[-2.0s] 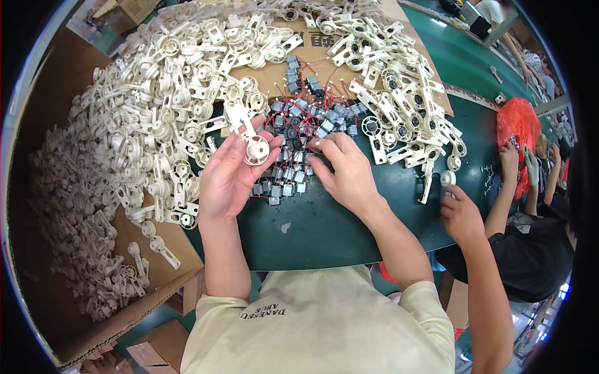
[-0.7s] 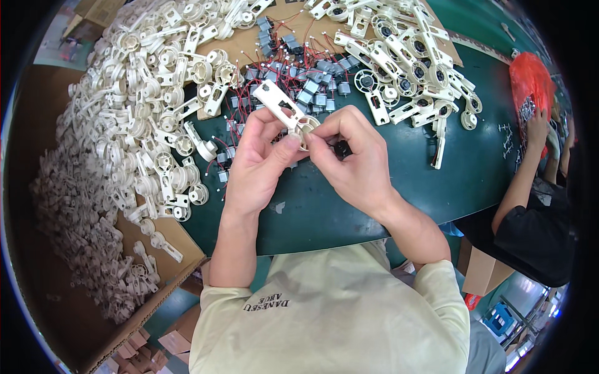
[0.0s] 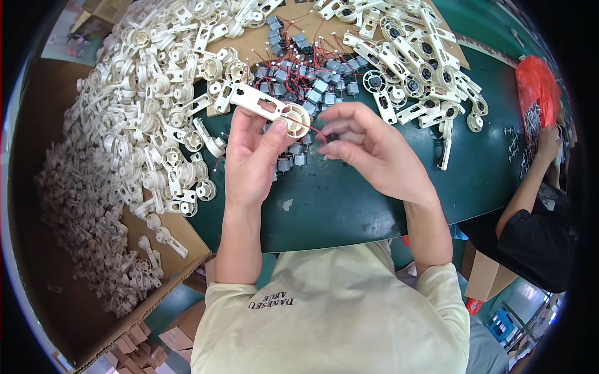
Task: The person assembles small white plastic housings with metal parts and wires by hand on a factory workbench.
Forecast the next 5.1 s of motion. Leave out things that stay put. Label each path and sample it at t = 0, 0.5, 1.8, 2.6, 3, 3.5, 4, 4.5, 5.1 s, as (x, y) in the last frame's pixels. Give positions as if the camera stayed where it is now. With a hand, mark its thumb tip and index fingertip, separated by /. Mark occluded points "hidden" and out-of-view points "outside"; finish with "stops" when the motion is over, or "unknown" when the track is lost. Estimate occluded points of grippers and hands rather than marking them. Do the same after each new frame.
white plastic housing: (271, 109) (304, 116) (320, 112) (308, 117) (445, 54) hidden hidden hidden hidden
small motor with red wires: (332, 139) (329, 130) (329, 135) (316, 139) (437, 67) hidden hidden hidden hidden
white plastic housing: hidden hidden hidden hidden hidden (204, 95) (230, 113) (240, 112) (291, 110)
small motor with red wires: hidden hidden hidden hidden hidden hidden (313, 121) (316, 145) (343, 139)
left hand: (278, 122)/(272, 105) (314, 143)/(310, 116) (325, 145)/(320, 121) (320, 145)/(307, 133) (216, 94)/(207, 87) (231, 104)/(215, 99) (220, 103)/(214, 103) (213, 101)/(228, 85) (286, 117)/(289, 111)
right hand: (332, 142)/(327, 131) (329, 139)/(331, 125) (327, 130)/(328, 117) (318, 140)/(321, 124) (435, 73)/(453, 63) (382, 89)/(384, 79) (315, 125)/(313, 109) (316, 131)/(310, 133) (317, 135)/(321, 129)

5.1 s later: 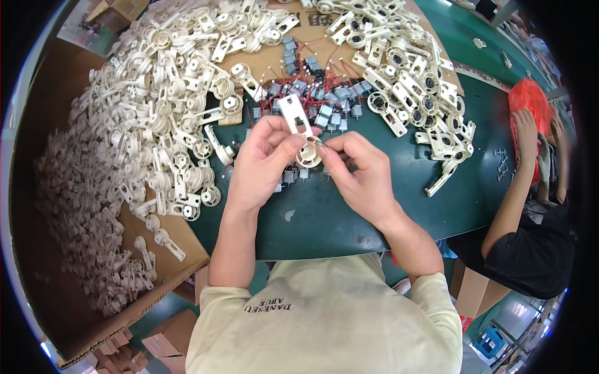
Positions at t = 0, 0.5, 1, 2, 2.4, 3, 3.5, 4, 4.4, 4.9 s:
white plastic housing: (300, 130) (284, 126) (313, 126) (303, 132) (312, 128) (324, 135) (312, 132) hidden hidden hidden
small motor with red wires: (344, 159) (324, 160) (330, 149) (315, 151) (322, 149) (333, 154) (321, 152) hidden hidden hidden
white plastic housing: hidden hidden hidden hidden hidden hidden hidden hidden (224, 124) (236, 119)
small motor with red wires: hidden hidden hidden hidden hidden hidden hidden hidden (333, 128) (364, 132)
left hand: (296, 136)/(298, 130) (286, 134)/(282, 123) (315, 149)/(317, 129) (316, 151)/(312, 127) (320, 155)/(319, 133) (327, 162)/(329, 141) (325, 158)/(312, 147) (232, 115)/(222, 102) (232, 129)/(223, 118) (245, 140)/(236, 128)
right hand: (322, 154)/(326, 149) (318, 174)/(317, 155) (327, 160)/(329, 141) (336, 154)/(331, 137) (334, 152)/(332, 140) (329, 147)/(332, 139) (323, 154)/(324, 138) (392, 111)/(402, 95) (333, 137)/(342, 121) (362, 130)/(355, 120)

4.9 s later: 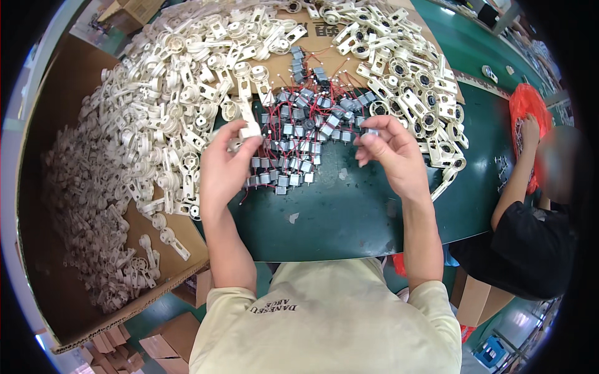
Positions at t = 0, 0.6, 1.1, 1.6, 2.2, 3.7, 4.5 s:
white plastic housing: (248, 120) (294, 122) (322, 130) (312, 137) (328, 137) stops
small motor with red wires: (371, 135) (332, 167) (339, 161) (334, 152) (340, 152) (332, 155) (333, 155)
left hand: (256, 140)/(247, 129) (281, 140)/(294, 119) (315, 158)/(318, 131) (313, 166)/(312, 134) (327, 165)/(328, 141) (330, 162)/(326, 144) (337, 163)/(329, 147)
right hand: (369, 133)/(362, 124) (331, 175)/(328, 163) (339, 170)/(334, 154) (334, 165)/(334, 146) (337, 158)/(344, 146) (337, 154)/(336, 142) (335, 158)/(335, 142)

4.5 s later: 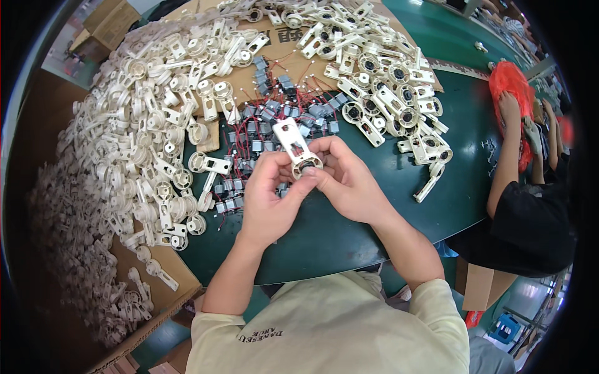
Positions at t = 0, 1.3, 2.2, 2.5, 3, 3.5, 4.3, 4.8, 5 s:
white plastic housing: (298, 149) (392, 80) hidden hidden hidden hidden hidden hidden hidden
small motor with red wires: (307, 168) (390, 95) hidden hidden hidden hidden hidden hidden hidden
white plastic housing: hidden hidden (217, 143) (232, 139) (253, 139) (278, 145) (302, 152) (298, 145) (296, 141)
small motor with red wires: hidden hidden (310, 143) (310, 150) (306, 180) (308, 178) (310, 173) (316, 161) (309, 161)
left hand: (312, 176)/(302, 160) (232, 158)/(224, 139) (206, 143)/(224, 134) (228, 150)/(244, 126) (245, 153)/(262, 132) (268, 166)/(279, 146) (295, 176)/(297, 148) (297, 171)/(299, 148) (303, 172)/(303, 146)
right hand: (309, 171)/(307, 154) (384, 110)/(400, 96) (313, 151)/(309, 136) (314, 157)/(308, 139) (313, 190)/(308, 165) (304, 188)/(303, 165) (311, 185)/(311, 165) (313, 169)/(320, 156) (313, 171)/(319, 155)

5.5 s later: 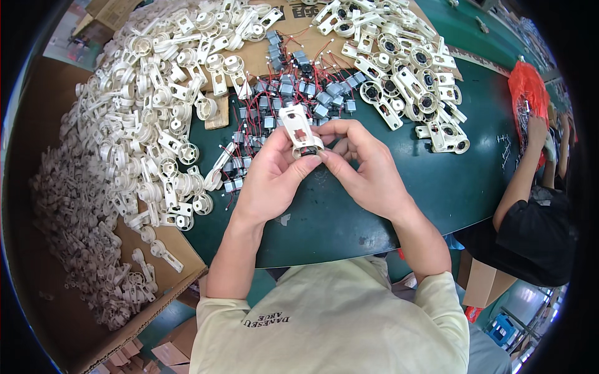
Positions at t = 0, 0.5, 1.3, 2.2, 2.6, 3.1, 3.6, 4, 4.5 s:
white plastic housing: (300, 132) (305, 126) (322, 130) (389, 71) (393, 83) (396, 98) stops
small motor with red wires: (308, 151) (313, 148) (331, 148) (384, 89) (389, 95) (395, 103) (400, 111) stops
white plastic housing: hidden hidden hidden hidden (203, 109) (257, 107) (274, 125) (294, 126) (300, 125)
small motor with red wires: hidden hidden hidden hidden (337, 120) (359, 127) (328, 174) (332, 166) (336, 156)
left hand: (316, 159)/(315, 128) (318, 153)/(317, 129) (326, 160)/(316, 142) (252, 115)/(246, 112) (213, 109)/(198, 113) (230, 122)/(240, 115) (268, 129)/(284, 110) (276, 138)/(294, 125) (287, 140)/(295, 126)
right hand: (326, 154)/(321, 129) (329, 146)/(326, 129) (325, 142)/(323, 129) (387, 97)/(392, 82) (336, 130)/(342, 113) (364, 126)/(354, 110) (322, 183)/(329, 168) (323, 169)/(329, 162) (334, 155)/(334, 149)

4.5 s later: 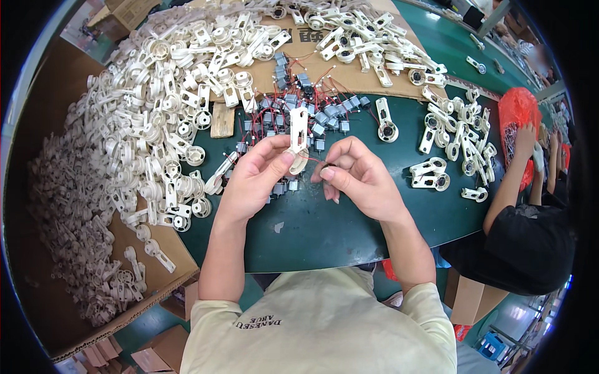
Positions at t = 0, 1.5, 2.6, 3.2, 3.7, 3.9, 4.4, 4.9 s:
white plastic housing: (299, 140) (298, 143) (304, 137) (320, 143) (312, 138) (312, 142) (419, 110) (419, 110)
small motor with red wires: (329, 168) (318, 158) (310, 158) (322, 162) (315, 159) (316, 164) (428, 106) (428, 106)
left hand: (287, 153)/(295, 141) (308, 166)/(307, 148) (313, 164)/(313, 144) (319, 171)/(316, 152) (315, 165)/(311, 149) (320, 167)/(306, 161) (237, 89)/(243, 72) (227, 120)/(225, 101)
right hand: (328, 168)/(328, 163) (321, 165)/(327, 154) (324, 159)/(321, 144) (321, 161)/(324, 147) (322, 159)/(321, 145) (319, 165)/(320, 153) (360, 123)/(364, 107) (356, 132)/(352, 124)

